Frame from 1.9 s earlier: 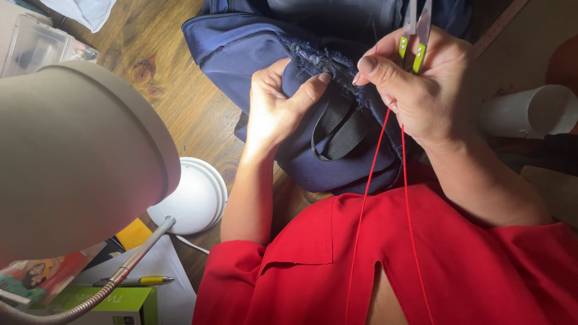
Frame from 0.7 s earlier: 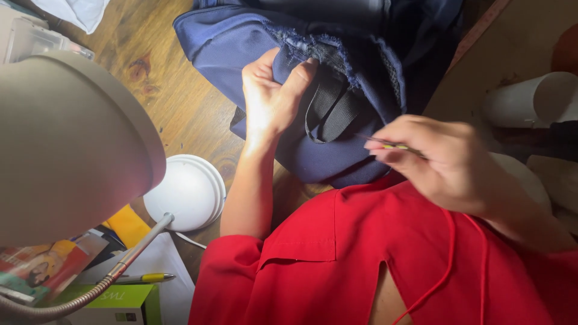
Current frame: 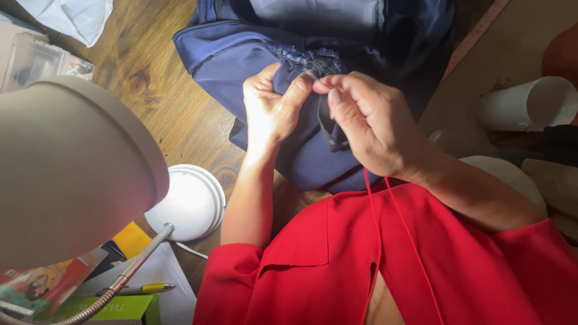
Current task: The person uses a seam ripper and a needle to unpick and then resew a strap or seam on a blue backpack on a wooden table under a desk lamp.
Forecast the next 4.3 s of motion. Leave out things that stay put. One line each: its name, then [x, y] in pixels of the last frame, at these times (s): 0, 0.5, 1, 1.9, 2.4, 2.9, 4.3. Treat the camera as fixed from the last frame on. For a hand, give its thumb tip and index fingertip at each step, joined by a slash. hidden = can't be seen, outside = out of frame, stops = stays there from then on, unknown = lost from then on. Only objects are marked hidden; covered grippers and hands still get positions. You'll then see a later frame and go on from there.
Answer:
navy blue backpack: [321, 72] [319, 89] [311, 89] [311, 88] [315, 90] [316, 90] [314, 82]
yellow-handled thread snips: [327, 88] [337, 87] [340, 83] [350, 84] [345, 87] [343, 85] [327, 78]
left hand: [314, 75]/[303, 96] [311, 76]/[307, 88] [291, 57]/[275, 89] [315, 85]/[306, 86] [314, 90]/[312, 85] [317, 93]/[312, 89] [300, 71]/[296, 93]
right hand: [337, 94]/[319, 85] [343, 83]/[352, 104] [347, 83]/[358, 85] [339, 69]/[344, 103] [337, 77]/[347, 106] [334, 74]/[348, 106] [306, 77]/[325, 78]

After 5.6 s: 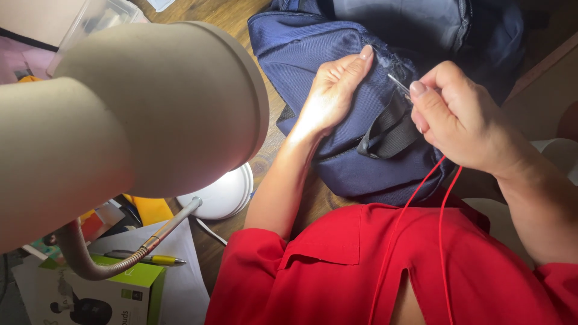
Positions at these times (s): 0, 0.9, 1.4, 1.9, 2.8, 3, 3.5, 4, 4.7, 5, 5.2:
yellow-handled thread snips: [409, 92] [415, 90] [414, 93] [416, 91] [437, 59] [436, 57] [415, 110] [425, 93] [416, 89] [416, 92] [417, 94]
left hand: [368, 53]/[353, 84] [394, 99]/[396, 81] [392, 97]/[394, 83] [396, 97]/[402, 80] [392, 88]/[394, 82] [389, 86]/[394, 77] [393, 82]/[379, 88] [393, 84]/[394, 85] [393, 79]/[389, 83] [390, 82]/[386, 86] [389, 85]/[386, 86]
right hand: [417, 88]/[424, 101] [412, 76]/[406, 111] [409, 83]/[413, 115] [410, 77]/[417, 113] [408, 66]/[439, 91] [405, 66]/[439, 89] [423, 117]/[422, 107] [427, 84]/[423, 110] [412, 78]/[412, 104] [410, 81]/[417, 108] [410, 86]/[417, 111]

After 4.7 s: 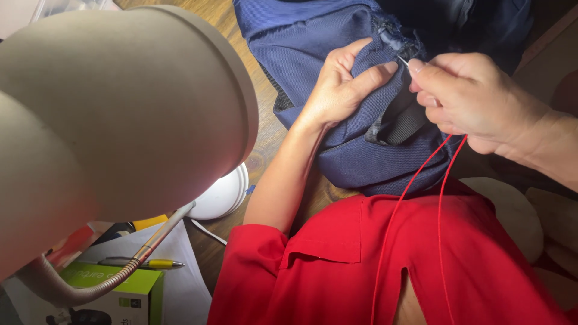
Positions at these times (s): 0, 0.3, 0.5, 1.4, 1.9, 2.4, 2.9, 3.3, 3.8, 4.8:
navy blue backpack: [379, 79] [378, 80] [377, 80] [380, 79] [386, 66] [387, 66] [375, 76] [376, 77] [377, 77] [405, 74]
yellow-handled thread snips: [418, 74] [418, 78] [420, 79] [428, 84] [441, 41] [458, 46] [421, 74] [419, 74] [417, 79] [447, 60]
left hand: [394, 65]/[390, 69] [391, 68]/[386, 73] [390, 71]/[386, 72] [391, 61]/[394, 67] [395, 68]/[403, 59] [393, 67]/[395, 65] [392, 65]/[397, 65] [393, 63]/[393, 67] [394, 69]/[397, 70] [404, 93]/[408, 82]
right hand: [413, 61]/[414, 90] [411, 65]/[419, 94] [412, 71]/[420, 98] [416, 70]/[418, 96] [413, 38]/[436, 67] [432, 62]/[450, 34] [426, 63]/[422, 89] [420, 63]/[416, 86] [408, 63]/[418, 99] [419, 62]/[439, 77]

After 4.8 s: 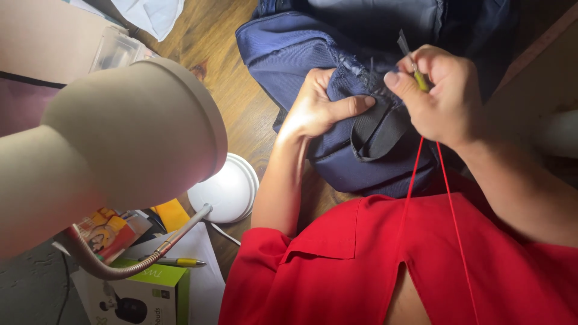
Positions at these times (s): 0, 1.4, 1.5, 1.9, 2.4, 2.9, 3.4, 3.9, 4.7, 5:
navy blue backpack: [370, 86] [364, 88] [361, 88] [361, 88] [357, 88] [356, 89] [357, 87] [356, 85] stops
yellow-handled thread snips: [415, 69] [396, 88] [391, 87] [408, 93] [392, 85] [389, 83] [392, 82] [402, 83] [400, 89] [401, 85]
left hand: [372, 103]/[374, 92] [377, 93]/[372, 90] [375, 91]/[371, 87] [373, 87]/[380, 81] [366, 82]/[366, 84] [371, 84]/[367, 89] [374, 85]/[371, 90] [366, 81]/[370, 81] [364, 82]/[361, 86] [365, 81]/[363, 86]
right hand: [390, 73]/[410, 85] [399, 87]/[413, 96] [392, 85]/[407, 94] [394, 79]/[405, 99] [383, 75]/[397, 103] [383, 79]/[399, 105] [387, 79]/[399, 105] [391, 66]/[401, 99] [387, 72]/[397, 106] [398, 72]/[395, 104]

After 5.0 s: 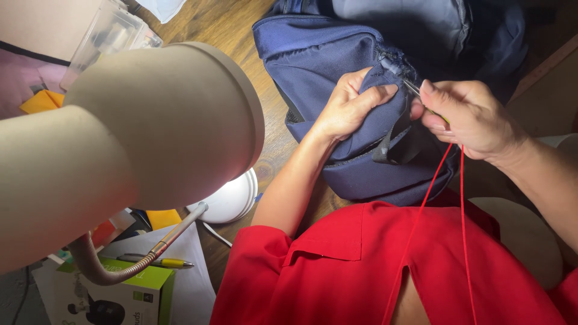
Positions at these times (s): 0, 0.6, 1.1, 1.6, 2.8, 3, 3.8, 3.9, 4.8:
navy blue backpack: [387, 90] [386, 87] [386, 87] [384, 88] [397, 75] [398, 76] [409, 77] [400, 77] [393, 79]
yellow-handled thread snips: [424, 97] [422, 94] [431, 104] [422, 96] [420, 84] [423, 82] [418, 74] [404, 76] [411, 66]
left hand: [393, 90]/[389, 95] [396, 89]/[392, 94] [396, 88]/[391, 94] [396, 89]/[394, 93] [392, 78]/[370, 89] [391, 76]/[363, 99] [399, 80]/[384, 76] [388, 84]/[374, 79] [373, 56]/[360, 86]
right hand: [424, 85]/[415, 116] [419, 85]/[422, 118] [424, 89]/[419, 116] [418, 88]/[422, 118] [415, 78]/[418, 72] [415, 74]/[419, 53] [410, 58]/[415, 58] [412, 53]/[409, 66] [400, 57]/[405, 52]

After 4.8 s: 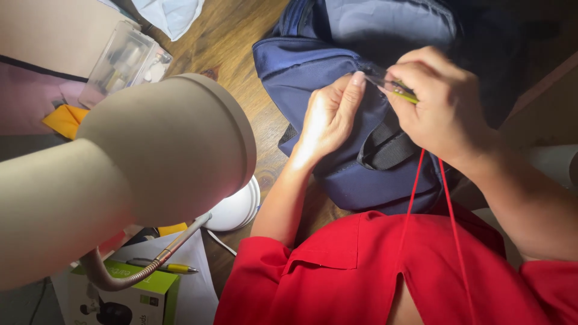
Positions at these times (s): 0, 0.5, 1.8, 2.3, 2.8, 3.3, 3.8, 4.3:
yellow-handled thread snips: [397, 89] [409, 90] [398, 114] [392, 115] [390, 113] [385, 95] [393, 106] [405, 102]
left hand: [360, 80]/[349, 107] [376, 88]/[379, 77] [374, 90]/[369, 95] [378, 89]/[368, 96] [375, 87]/[369, 92] [362, 103]/[331, 112] [359, 99]/[357, 112] [368, 99]/[362, 114]
right hand: [387, 80]/[392, 76] [390, 90]/[407, 77] [386, 117]/[398, 109] [380, 115]/[399, 116] [381, 112]/[399, 117] [381, 94]/[394, 106] [376, 107]/[397, 98] [387, 98]/[406, 96]

